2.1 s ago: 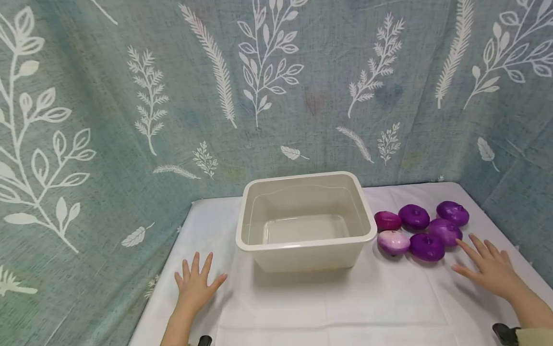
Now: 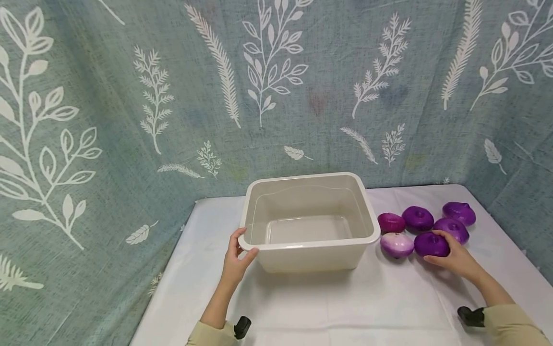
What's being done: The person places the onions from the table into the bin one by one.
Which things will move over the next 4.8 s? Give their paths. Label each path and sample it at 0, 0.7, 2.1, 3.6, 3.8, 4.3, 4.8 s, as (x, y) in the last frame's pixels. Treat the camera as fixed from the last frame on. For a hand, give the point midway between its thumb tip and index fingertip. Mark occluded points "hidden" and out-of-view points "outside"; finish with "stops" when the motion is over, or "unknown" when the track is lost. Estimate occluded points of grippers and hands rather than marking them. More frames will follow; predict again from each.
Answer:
dark purple onion: (431, 245) (437, 221) (370, 151) (280, 241) stops
left hand: (241, 238) (240, 238) (240, 236) (234, 219) (237, 210) (240, 202) (240, 203)
right hand: (418, 244) (424, 218) (357, 150) (345, 163) (366, 166) (413, 197) (408, 229)

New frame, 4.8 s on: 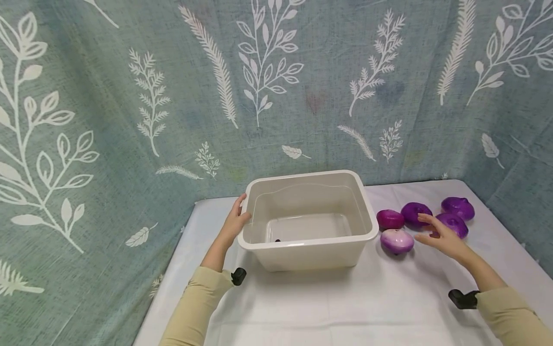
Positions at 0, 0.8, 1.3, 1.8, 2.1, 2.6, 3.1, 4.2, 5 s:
pale pink and purple onion: (397, 241) (393, 241) (394, 241) (400, 230) (403, 219) (403, 198) (403, 178) (356, 159) (314, 171)
right hand: (406, 225) (381, 237) (382, 238) (388, 228) (392, 217) (393, 195) (391, 176) (345, 158) (303, 170)

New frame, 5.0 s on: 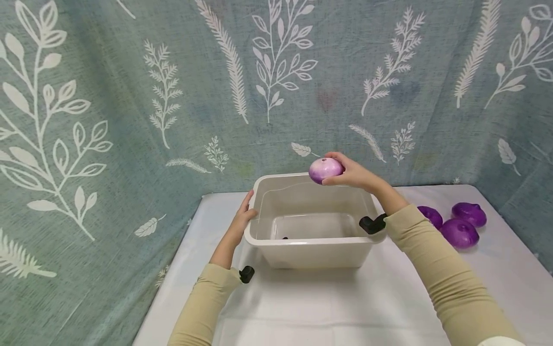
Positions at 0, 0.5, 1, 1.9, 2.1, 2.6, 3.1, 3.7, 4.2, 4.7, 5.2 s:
pale pink and purple onion: (326, 170) (342, 220) stops
magenta onion: (398, 221) (398, 221) (398, 221) (399, 222) (399, 221) (398, 220) (401, 218) (408, 202) (414, 185) (411, 170) (401, 158)
right hand: (314, 169) (317, 167) (372, 167) (384, 216) (384, 218) (383, 218) (387, 214) (395, 198) (399, 181) (394, 164) (384, 153)

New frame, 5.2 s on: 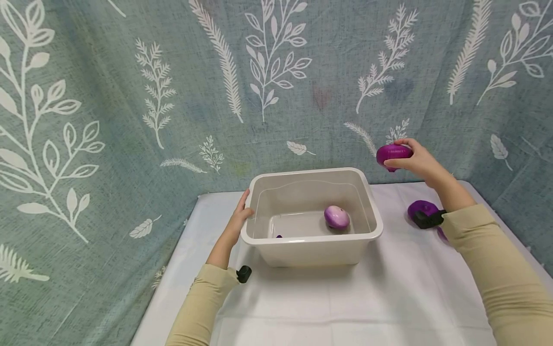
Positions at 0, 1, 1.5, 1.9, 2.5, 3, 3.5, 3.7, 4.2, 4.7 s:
magenta onion: (394, 156) (340, 158) (311, 228) stops
violet onion: (442, 233) (442, 233) (442, 233) (442, 233) (442, 233) (442, 233) (442, 233) (442, 233) (455, 232) (451, 231)
right hand: (378, 151) (327, 156) (314, 164) (330, 159) (405, 162) (433, 185) (441, 207) (441, 214) (438, 225) (437, 227)

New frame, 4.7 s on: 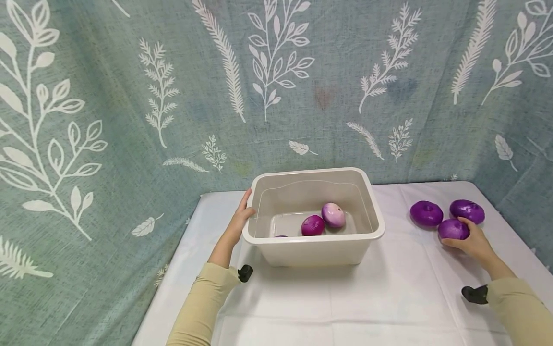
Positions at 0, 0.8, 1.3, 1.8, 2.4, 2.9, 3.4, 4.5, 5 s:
violet onion: (454, 232) (458, 217) (453, 194) (436, 170) (412, 148) (385, 147) (360, 152) (336, 228) hidden
right hand: (440, 228) (444, 213) (438, 190) (421, 167) (396, 145) (369, 145) (345, 151) (334, 160) (373, 160)

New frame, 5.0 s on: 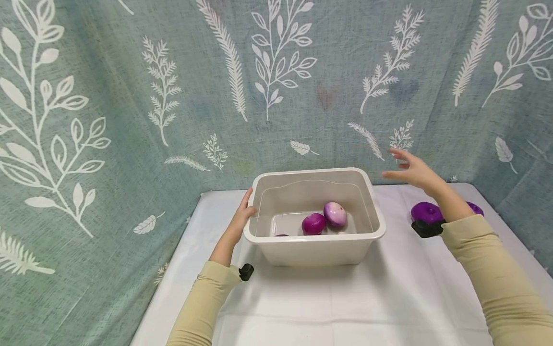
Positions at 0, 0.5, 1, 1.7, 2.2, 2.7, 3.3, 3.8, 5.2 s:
dark purple onion: (426, 213) (426, 213) (426, 213) (426, 214) (423, 213) (422, 211) (425, 208) (426, 196) (390, 164)
right hand: (375, 160) (407, 182) (411, 201) (411, 211) (411, 213) (409, 211) (413, 207) (413, 194) (376, 162)

